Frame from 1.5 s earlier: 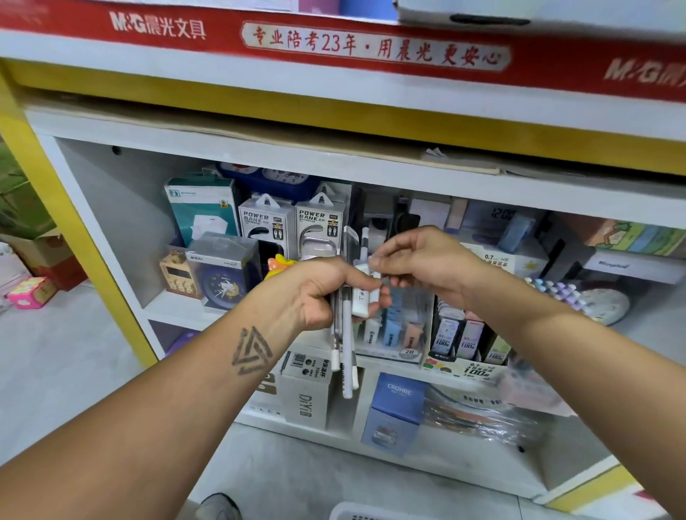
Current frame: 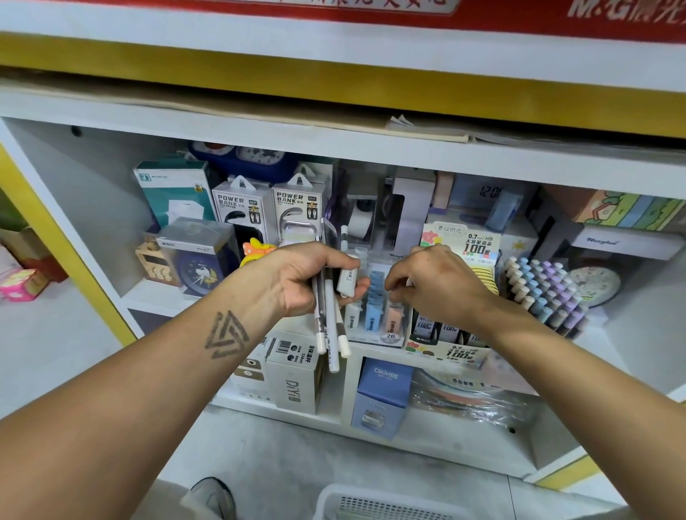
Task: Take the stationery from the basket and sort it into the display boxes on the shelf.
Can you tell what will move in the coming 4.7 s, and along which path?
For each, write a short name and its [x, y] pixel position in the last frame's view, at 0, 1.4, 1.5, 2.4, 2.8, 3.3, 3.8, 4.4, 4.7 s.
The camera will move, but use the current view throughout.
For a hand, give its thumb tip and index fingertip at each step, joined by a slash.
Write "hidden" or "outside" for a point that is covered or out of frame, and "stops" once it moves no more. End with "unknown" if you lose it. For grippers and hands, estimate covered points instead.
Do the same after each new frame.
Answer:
small white lead case: [347, 281] [374, 275] [372, 261] hidden hidden hidden hidden hidden hidden
pale white mechanical pencil: [344, 244] [363, 243] [363, 236] [349, 265] [360, 263] [434, 248] [454, 263] [580, 310] [600, 333]
flat lavender lead refill box: hidden [346, 239] [345, 234] [331, 244] [343, 253] [386, 258] [389, 255] [464, 290] [497, 306]
pale lilac mechanical pencil: [331, 319] [350, 323] [350, 315] [331, 321] [330, 325] [358, 336] [373, 333] [450, 354] [474, 364]
left hand: [360, 272]/[362, 276] [379, 264]/[387, 267] [379, 259]/[386, 264] [360, 273]/[364, 276] [367, 275]/[375, 278] [406, 283]/[413, 286] [403, 284]/[405, 276] [480, 306]/[488, 305] [507, 322]/[515, 322]
right hand: [392, 292]/[385, 288] [379, 262]/[370, 244] [385, 263]/[371, 242] [389, 288]/[381, 283] [394, 259]/[385, 256] [461, 223]/[464, 211] [499, 222]/[500, 217] [614, 257]/[620, 251] [617, 298]/[626, 291]

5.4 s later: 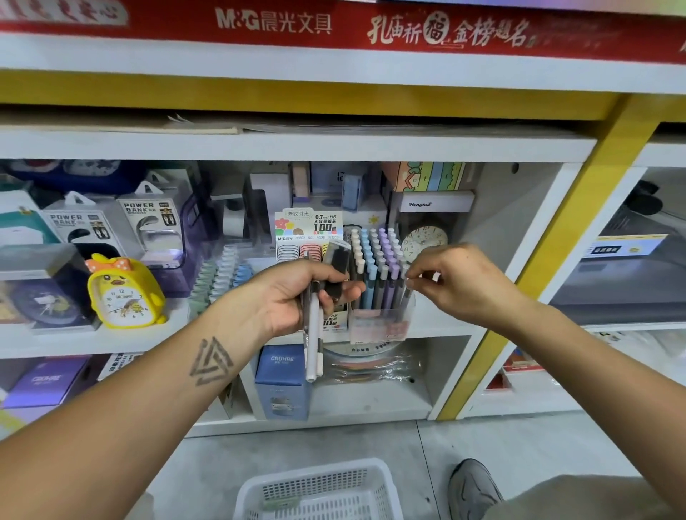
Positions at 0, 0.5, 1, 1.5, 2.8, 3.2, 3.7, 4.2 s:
flat lavender lead refill box: [336, 270] [338, 267] [310, 253] [275, 239] [282, 275] hidden hidden hidden
pale lilac mechanical pencil: [313, 330] [288, 347] [222, 329] [201, 305] [251, 288] [269, 277] [265, 223] [237, 226]
pale pink mechanical pencil: hidden hidden hidden [193, 306] [241, 293] [258, 283] [200, 291] [165, 299]
pale pink mechanical pencil: hidden hidden hidden [173, 305] [219, 290] [237, 285] [185, 293] [145, 297]
flat lavender lead refill box: hidden hidden hidden hidden [228, 284] [244, 277] [191, 284] [151, 285]
left hand: [345, 287]/[352, 284] [345, 286]/[359, 282] [255, 273]/[247, 272] [193, 273]/[202, 267] [242, 247]/[248, 244] [253, 237]/[264, 227] [209, 244]/[214, 240] [169, 249]/[158, 242]
right hand: [409, 278]/[406, 279] [352, 239]/[356, 237] [323, 226]/[322, 216] [296, 216]/[297, 214] [285, 267]/[284, 274] [272, 288]/[270, 271] [263, 248]/[258, 192] [254, 204]/[242, 196]

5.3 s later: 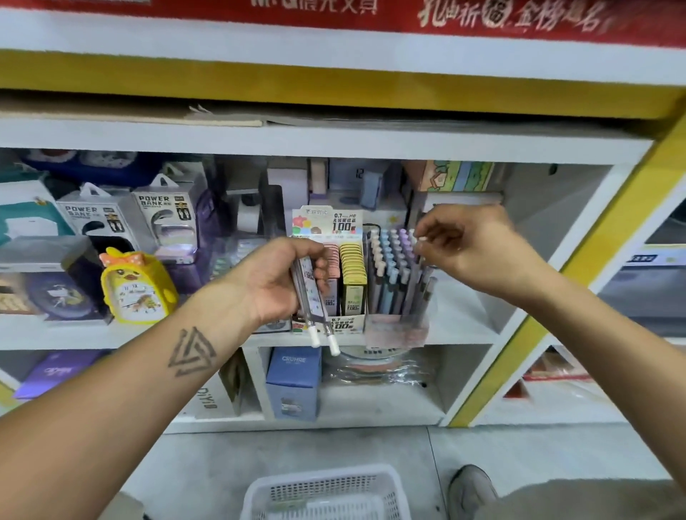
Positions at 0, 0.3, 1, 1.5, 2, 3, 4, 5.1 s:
pale lilac mechanical pencil: [416, 279] [422, 296] hidden hidden hidden hidden hidden hidden
pale pink mechanical pencil: [324, 313] [333, 314] [345, 302] [360, 245] [396, 271] [374, 299] hidden hidden
pale pink mechanical pencil: [303, 300] [313, 301] [321, 292] [297, 298] [310, 300] [311, 287] [380, 266] [383, 294]
flat lavender lead refill box: [312, 287] [320, 287] [325, 278] [307, 289] [320, 294] [310, 276] [292, 269] [321, 290]
left hand: [328, 253]/[335, 255] [336, 254]/[344, 256] [339, 235]/[347, 233] [337, 258]/[352, 254] [336, 255]/[352, 265] [316, 238]/[328, 233] [299, 230]/[310, 228] [337, 251]/[347, 251]
right hand: [421, 244]/[417, 239] [423, 266]/[419, 262] [349, 286]/[362, 275] [397, 242]/[393, 231] [409, 243]/[401, 227] [378, 283]/[379, 285] [414, 238]/[407, 230] [390, 276]/[382, 275]

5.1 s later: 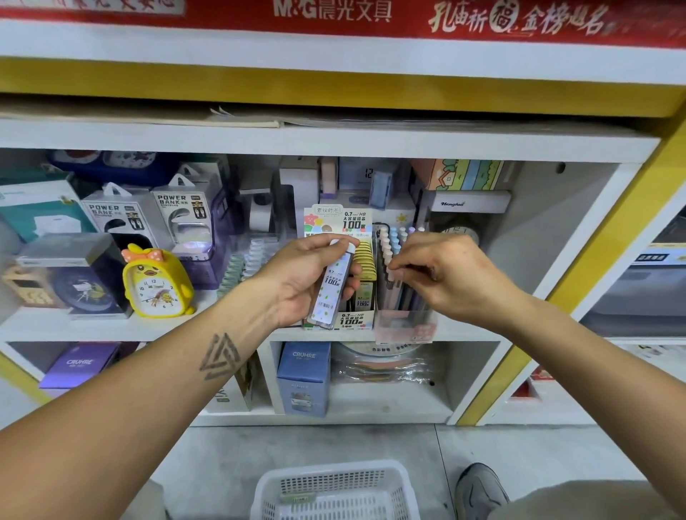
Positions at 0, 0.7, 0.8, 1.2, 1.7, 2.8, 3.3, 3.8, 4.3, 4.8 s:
flat lavender lead refill box: [332, 285] [325, 261] [329, 256] [331, 260] [324, 237] hidden hidden hidden hidden hidden
left hand: [348, 248]/[358, 248] [329, 241]/[337, 227] [333, 245]/[342, 223] [331, 249]/[334, 227] [258, 258]/[282, 231] [266, 336]/[285, 327] outside outside outside outside/[296, 488]
right hand: [400, 272]/[392, 271] [393, 280]/[389, 282] [382, 266]/[378, 257] [346, 231]/[348, 224] [337, 209]/[338, 201] [312, 330]/[298, 330] outside outside outside outside

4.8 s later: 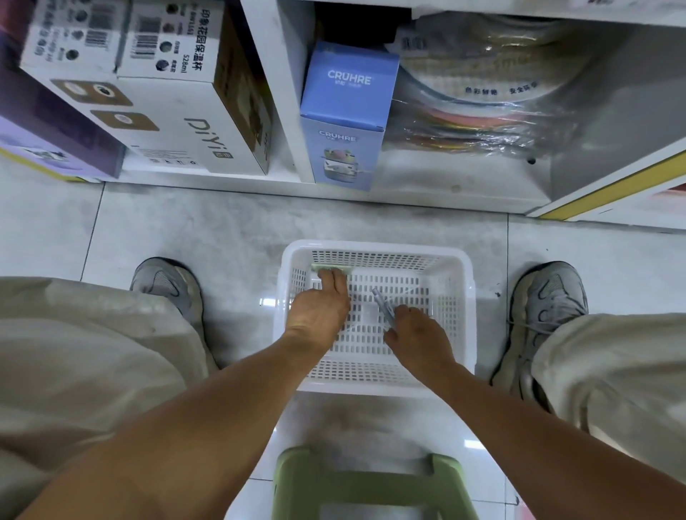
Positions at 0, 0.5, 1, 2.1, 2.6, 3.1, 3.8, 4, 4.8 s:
small white lead case: hidden hidden hidden [401, 328] [451, 205] hidden outside outside hidden
small blue lead case: hidden hidden [395, 301] [373, 300] hidden hidden hidden hidden hidden
small white lead case: hidden hidden [377, 335] [348, 322] [314, 220] hidden hidden hidden hidden
purple mechanical pencil: [384, 307] [387, 310] [387, 305] [354, 299] [353, 158] hidden hidden hidden hidden
dark mechanical pencil with white cap: hidden hidden hidden [335, 324] [276, 220] hidden hidden hidden hidden
small green lead case: [330, 269] [348, 296] [366, 322] hidden hidden hidden hidden hidden hidden
left hand: [318, 312]/[332, 265] [318, 309]/[332, 265] [377, 296]/[380, 300] [378, 304]/[377, 297] [404, 195]/[390, 181] unknown
right hand: [389, 326]/[396, 318] [390, 328]/[397, 325] [376, 319]/[380, 323] [409, 315]/[402, 310] [468, 222]/[449, 197] unknown

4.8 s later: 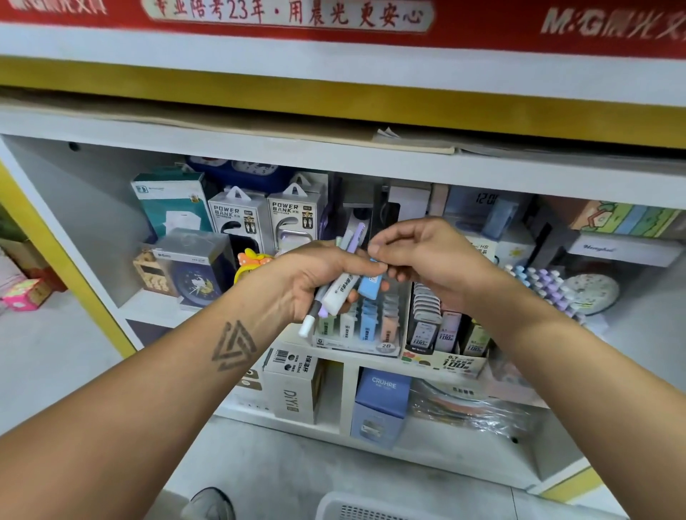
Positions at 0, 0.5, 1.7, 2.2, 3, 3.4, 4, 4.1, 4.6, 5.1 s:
small blue lead case: [372, 280] [386, 253] [370, 275] hidden hidden hidden hidden hidden hidden hidden
small white lead case: [339, 292] [316, 275] [314, 265] [367, 268] [437, 262] [431, 270] [421, 261] [412, 262] [393, 285] [391, 286]
purple mechanical pencil: [345, 263] [312, 282] [310, 278] [335, 281] [378, 287] [367, 284] [342, 267] [332, 264] [318, 267] [322, 269]
dark mechanical pencil with white cap: [318, 300] [300, 289] [301, 283] [348, 293] [363, 308] [358, 305] [332, 289] [323, 288] [308, 292] [310, 299]
left hand: [383, 270]/[385, 274] [340, 259]/[335, 262] [335, 248]/[331, 251] [378, 216]/[378, 255] [417, 277]/[416, 274] [409, 276]/[413, 271] [367, 253]/[368, 253] [357, 250]/[358, 251] [345, 257]/[343, 258] [346, 258]/[347, 256]
right hand: [374, 250]/[373, 248] [397, 250]/[393, 244] [383, 273]/[364, 269] [361, 284]/[371, 255] [444, 249]/[442, 245] [454, 277]/[445, 257] [437, 246]/[435, 240] [428, 245]/[421, 241] [398, 273]/[390, 272] [401, 274]/[389, 276]

